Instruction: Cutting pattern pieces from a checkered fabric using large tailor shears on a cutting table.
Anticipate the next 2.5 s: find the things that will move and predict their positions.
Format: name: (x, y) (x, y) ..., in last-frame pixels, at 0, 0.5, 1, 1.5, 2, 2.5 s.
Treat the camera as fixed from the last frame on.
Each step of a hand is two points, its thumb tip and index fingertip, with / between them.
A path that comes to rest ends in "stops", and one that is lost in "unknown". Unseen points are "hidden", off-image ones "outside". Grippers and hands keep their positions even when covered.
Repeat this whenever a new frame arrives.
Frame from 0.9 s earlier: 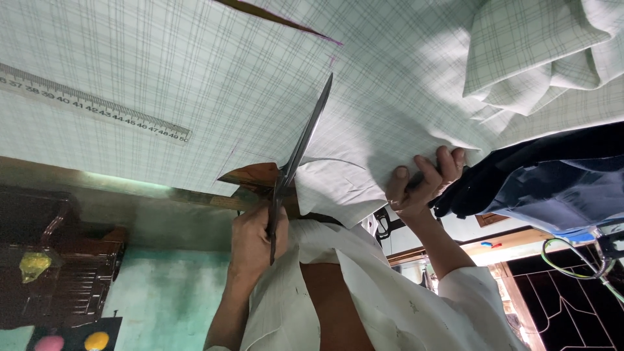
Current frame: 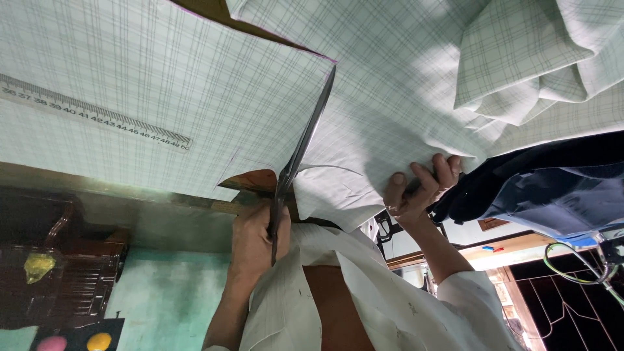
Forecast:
large tailor shears: (291, 171) (290, 171) (289, 171) (287, 171) (253, 229) (130, 276)
large bunched checkered fabric: (453, 93) (453, 93) (453, 93) (453, 93) (459, 115) hidden
left hand: (284, 208)/(282, 229) (282, 206)/(279, 232) (282, 208)/(278, 233) (281, 208)/(278, 233) (239, 273)/(237, 292) (153, 303)/(147, 329)
right hand: (395, 177)/(412, 168) (395, 177)/(412, 168) (396, 176)/(412, 169) (395, 177)/(411, 168) (467, 166)/(472, 161) (431, 211)/(412, 240)

